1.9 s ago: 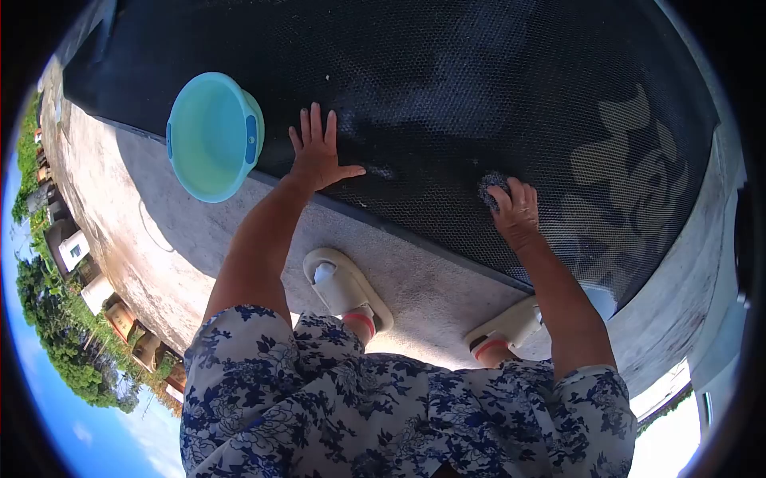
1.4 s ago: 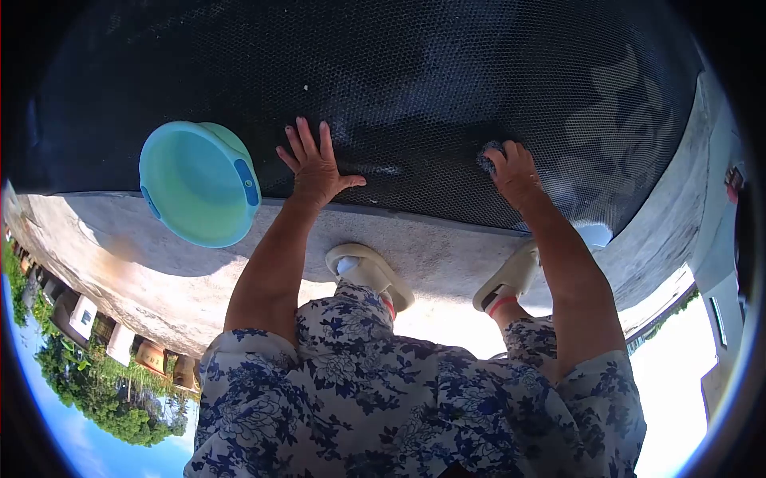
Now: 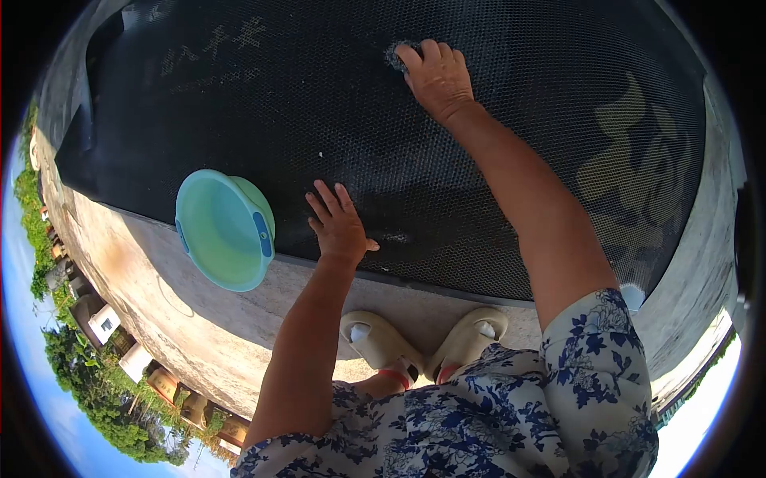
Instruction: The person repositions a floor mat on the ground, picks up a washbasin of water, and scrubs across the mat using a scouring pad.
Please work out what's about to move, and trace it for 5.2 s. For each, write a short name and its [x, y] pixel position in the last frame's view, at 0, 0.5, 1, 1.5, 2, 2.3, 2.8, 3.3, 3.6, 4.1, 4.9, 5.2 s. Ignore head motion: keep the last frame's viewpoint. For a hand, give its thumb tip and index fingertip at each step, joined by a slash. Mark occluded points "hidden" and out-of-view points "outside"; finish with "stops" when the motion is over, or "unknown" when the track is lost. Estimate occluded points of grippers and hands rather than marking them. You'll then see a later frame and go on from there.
steel wool scouring pad: [401, 56] [338, 78] [317, 125] [330, 145] [342, 62] [312, 26] [292, 35] [376, 191] [357, 67] [464, 66] [491, 274] [590, 146]
right hand: [410, 72]/[400, 49] [353, 87]/[337, 77] [334, 135]/[312, 121] [342, 150]/[331, 146] [348, 77]/[339, 59] [325, 38]/[312, 22] [308, 36]/[291, 30] [391, 192]/[375, 199] [371, 86]/[352, 74] [467, 91]/[461, 69] [506, 274]/[497, 262] [579, 160]/[593, 144]

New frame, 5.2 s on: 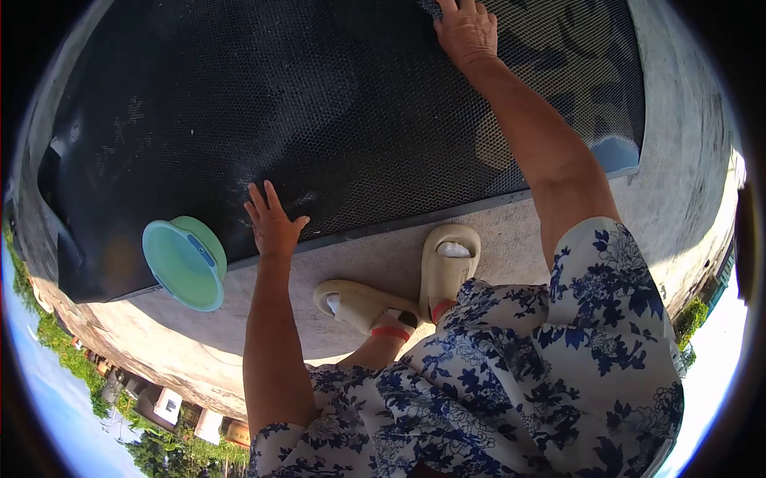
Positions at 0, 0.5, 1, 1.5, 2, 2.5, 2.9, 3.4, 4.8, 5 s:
mint green plastic washbasin with blue handles: [186, 263] [186, 263] [186, 263] [186, 263] [185, 202] [333, 102] [245, 136] [200, 209] [214, 147] [200, 181]
steel wool scouring pad: [431, 6] [413, 22] [398, 145] [381, 201] [392, 151] [407, 152] [393, 147] [396, 14] [385, 95] outside
left hand: [301, 224]/[259, 187] [344, 218]/[307, 166] [347, 202]/[301, 165] [202, 285]/[224, 263] [218, 245]/[213, 233] [300, 198]/[283, 175] [249, 225]/[231, 204] [232, 247]/[226, 236] [231, 224]/[221, 208] [226, 241]/[215, 230]
right hand: [434, 26]/[430, 1] [423, 41]/[413, 14] [416, 149]/[394, 144] [398, 204]/[377, 200] [399, 171]/[386, 149] [415, 123]/[418, 117] [402, 127]/[394, 120] [406, 24]/[395, 4] [403, 102]/[376, 94] [391, 4]/outside

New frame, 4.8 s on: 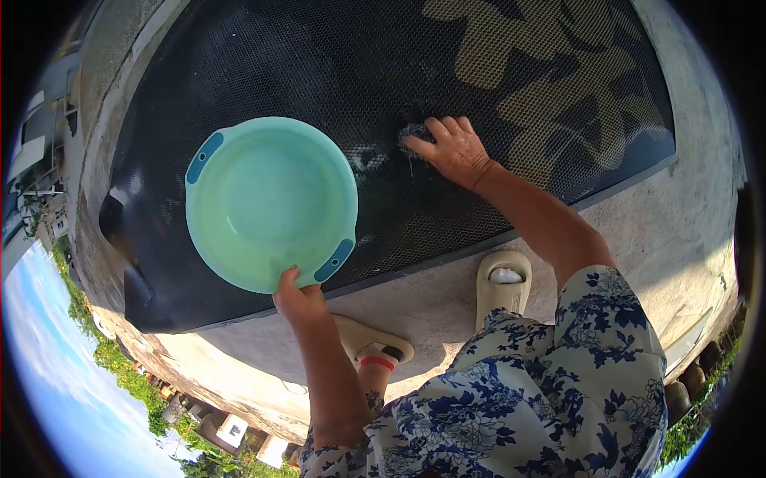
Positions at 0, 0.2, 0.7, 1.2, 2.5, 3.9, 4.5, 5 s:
mint green plastic washbasin with blue handles: [272, 204] [264, 233] [252, 276] [246, 314] [247, 258] [239, 270] stops
steel wool scouring pad: [415, 140] [390, 40] [370, 57] [362, 80] [399, 8] [367, 155] [339, 179] [318, 208]
left hand: [295, 269]/[285, 255] [292, 283]/[281, 274] [286, 298]/[285, 288] [277, 325]/[281, 313] [285, 286]/[283, 278] [367, 242]/[312, 226] stops
right hand: [433, 143]/[407, 140] [400, 51]/[385, 36] [384, 67]/[373, 51] [374, 91]/[361, 71] [400, 25]/[406, 3] [378, 160]/[354, 150] [348, 179]/[332, 185] [328, 199]/[302, 203]

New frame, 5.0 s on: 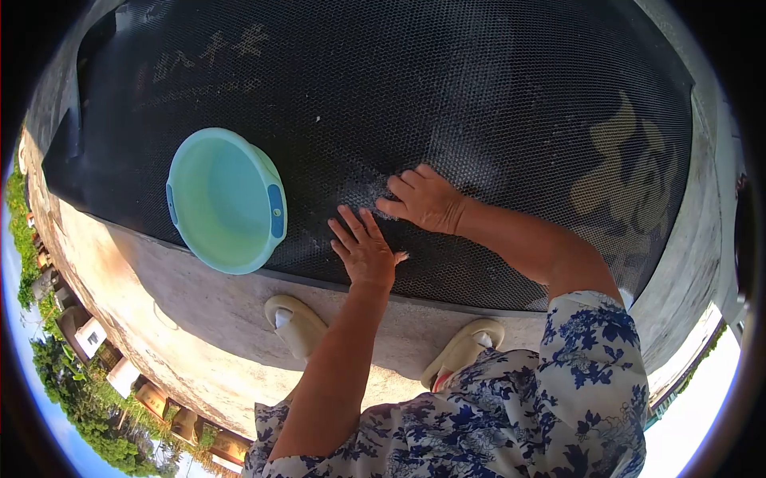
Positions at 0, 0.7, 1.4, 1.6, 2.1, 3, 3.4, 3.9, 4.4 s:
steel wool scouring pad: [388, 200] [357, 69] [324, 140] [417, 247] [443, 259] [380, 262] [452, 288] [460, 257] [469, 220]
right hand: [399, 196]/[381, 186] [371, 85]/[353, 62] [341, 149]/[323, 134] [426, 243]/[412, 240] [451, 270]/[436, 261] [401, 266]/[383, 264] [462, 291]/[446, 291] [470, 261]/[456, 258] [476, 228]/[464, 217]

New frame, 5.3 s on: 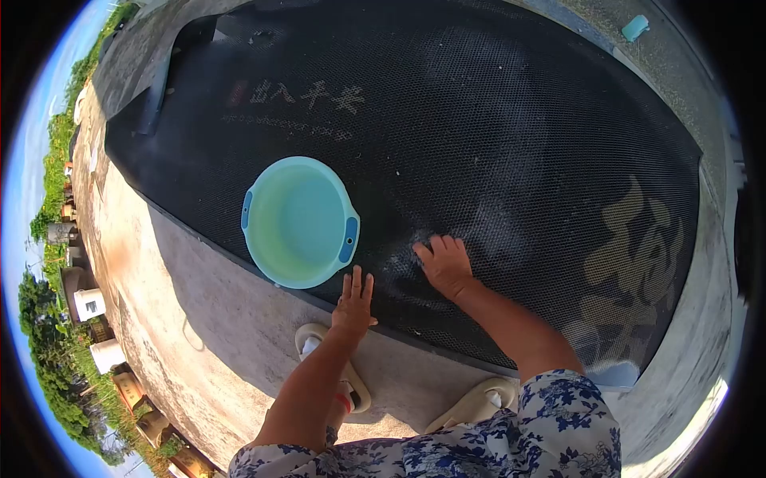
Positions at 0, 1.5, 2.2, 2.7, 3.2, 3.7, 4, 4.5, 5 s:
steel wool scouring pad: [423, 245] [421, 231] [412, 333] [484, 347] [462, 359] [456, 354] [420, 349] [504, 364] [569, 385]
left hand: [375, 323]/[369, 273] [375, 322]/[370, 273] [373, 318]/[363, 269] [375, 318]/[365, 269] [372, 323]/[362, 273] [362, 317]/[364, 272] [360, 316]/[366, 272] stops
right hand: [425, 259]/[416, 245] [431, 244]/[416, 230] [421, 339]/[409, 338] [495, 355]/[481, 354] [465, 368]/[456, 367] [465, 371]/[455, 367] [428, 362]/[416, 360] [506, 376]/[496, 371] [566, 396]/[565, 386]

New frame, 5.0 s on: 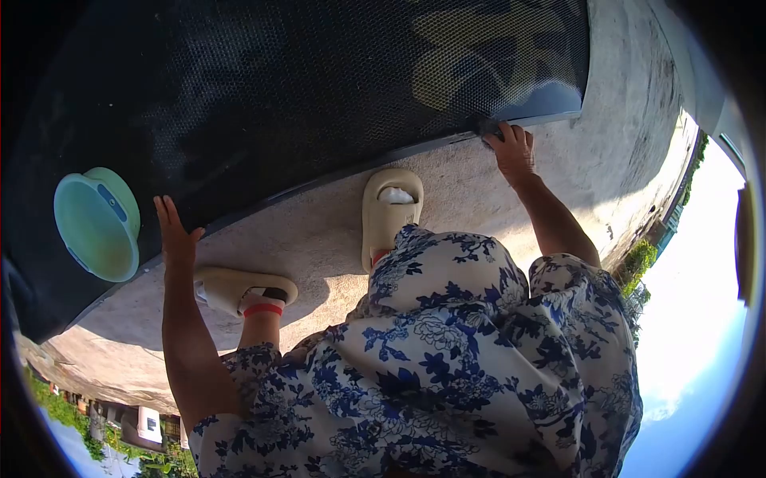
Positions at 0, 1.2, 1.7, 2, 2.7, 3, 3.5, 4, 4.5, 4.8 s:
steel wool scouring pad: [491, 131] [458, 102] [546, 83] [512, 57] outside [353, 23] outside outside outside [181, 194]
left hand: [197, 228]/[165, 195] [283, 102]/[229, 60] [319, 99]/[266, 44] [316, 102]/[261, 48] [326, 99]/[264, 48] [331, 99]/[269, 46] [331, 96]/[271, 45] [244, 184]/[182, 168] unknown
right hand: [496, 146]/[485, 136] [456, 121]/[469, 99] [533, 86]/[550, 83] [499, 70]/[521, 55] [532, 5]/outside [356, 44]/[343, 33] [354, 13]/outside [319, 2]/outside outside [190, 189]/[174, 192]

